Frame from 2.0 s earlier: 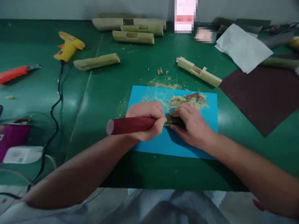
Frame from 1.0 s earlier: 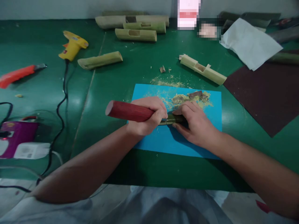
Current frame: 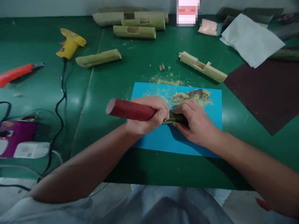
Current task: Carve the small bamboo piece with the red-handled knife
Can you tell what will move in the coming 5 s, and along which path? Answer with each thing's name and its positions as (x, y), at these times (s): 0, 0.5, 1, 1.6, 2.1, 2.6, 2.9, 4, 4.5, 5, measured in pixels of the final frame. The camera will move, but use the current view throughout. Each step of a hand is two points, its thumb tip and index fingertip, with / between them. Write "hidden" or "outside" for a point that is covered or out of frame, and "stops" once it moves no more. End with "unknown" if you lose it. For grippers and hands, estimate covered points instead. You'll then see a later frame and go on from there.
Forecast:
left hand: (171, 109)/(166, 120) (169, 111)/(164, 120) (168, 110)/(164, 119) (168, 111)/(164, 119) (169, 110)/(166, 117) (171, 115)/(165, 122) (167, 116)/(166, 120) (167, 113)/(163, 120) (162, 123)/(168, 116) unknown

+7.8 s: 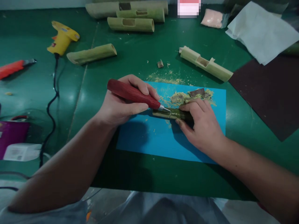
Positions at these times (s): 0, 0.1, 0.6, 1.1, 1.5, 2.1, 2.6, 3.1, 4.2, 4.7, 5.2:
red-handled carving knife: (138, 96) (138, 96) (140, 97) (140, 96) (140, 97) (143, 98) (142, 99) (133, 96) (141, 100) (138, 100) (132, 101)
left hand: (153, 109)/(147, 95) (153, 110)/(147, 95) (152, 109)/(146, 93) (154, 109)/(147, 93) (154, 109)/(148, 94) (155, 109)/(151, 95) (156, 111)/(153, 97) (150, 107)/(146, 95) (155, 110)/(153, 97) (153, 109)/(151, 97) (150, 112)/(148, 100)

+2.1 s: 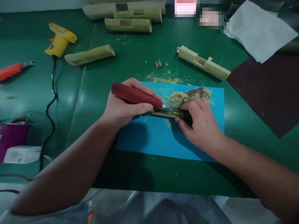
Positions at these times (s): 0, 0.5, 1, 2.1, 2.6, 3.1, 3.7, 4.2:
red-handled carving knife: (141, 98) (140, 99) (131, 96) (139, 100) (136, 100) (130, 101) (134, 100) (135, 99)
left hand: (154, 109)/(149, 95) (155, 111)/(151, 96) (148, 107)/(144, 95) (153, 110)/(151, 97) (152, 108)/(149, 97) (149, 112)/(146, 99) (149, 110)/(147, 98) (153, 112)/(153, 99)

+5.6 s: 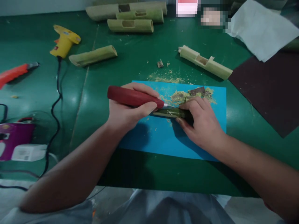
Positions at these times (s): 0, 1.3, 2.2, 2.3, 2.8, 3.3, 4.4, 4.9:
red-handled carving knife: (140, 100) (147, 109) (144, 117) (138, 115) (118, 106) (137, 112) (138, 117) (129, 113)
left hand: (160, 104)/(156, 95) (167, 119)/(169, 108) (179, 125)/(174, 123) (178, 121)/(171, 122) (157, 109)/(155, 113) (170, 116)/(169, 117) (173, 122)/(171, 121) (168, 118)/(164, 119)
right hand: (179, 116)/(178, 111) (177, 118)/(176, 114) (174, 118)/(174, 118) stops

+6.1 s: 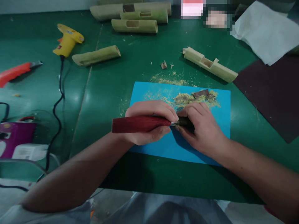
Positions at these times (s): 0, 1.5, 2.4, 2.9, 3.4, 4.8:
red-handled carving knife: (145, 124) (126, 124) (137, 121) (139, 120) (124, 116) (144, 119)
left hand: (176, 136)/(177, 126) (166, 120)/(164, 123) (181, 122)/(169, 124) (178, 120)/(171, 124) (166, 118)/(158, 123) (179, 125)/(175, 128)

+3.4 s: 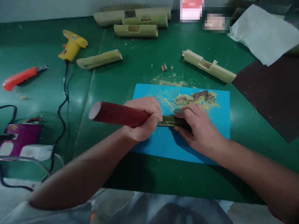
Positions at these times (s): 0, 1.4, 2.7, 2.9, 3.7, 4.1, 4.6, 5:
red-handled carving knife: (126, 116) (145, 120) (147, 122) (147, 124) (147, 123) (147, 125) (132, 122) (140, 120)
small dark green bamboo piece: (176, 121) (183, 123) (183, 123) (184, 124) (184, 123) (183, 123) (177, 122) (179, 122)
left hand: (166, 118)/(159, 123) (179, 125)/(175, 128) (182, 129)/(177, 126) (184, 126)/(176, 131) (184, 128)/(177, 127) (183, 127)/(176, 130) (172, 120)/(164, 125) (180, 121)/(171, 126)

